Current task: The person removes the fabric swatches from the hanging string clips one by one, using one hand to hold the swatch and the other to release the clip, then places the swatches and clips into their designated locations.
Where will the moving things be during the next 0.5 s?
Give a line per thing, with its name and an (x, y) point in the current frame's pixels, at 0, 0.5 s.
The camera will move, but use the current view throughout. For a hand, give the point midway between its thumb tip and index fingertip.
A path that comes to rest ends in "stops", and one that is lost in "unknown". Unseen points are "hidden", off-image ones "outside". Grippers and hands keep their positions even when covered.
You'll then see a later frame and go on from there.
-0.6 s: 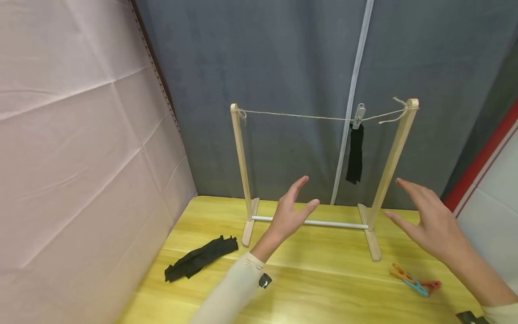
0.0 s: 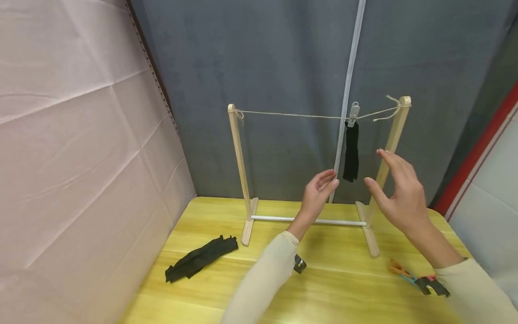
left hand: (337, 177) (356, 174)
right hand: (374, 166) (371, 133)

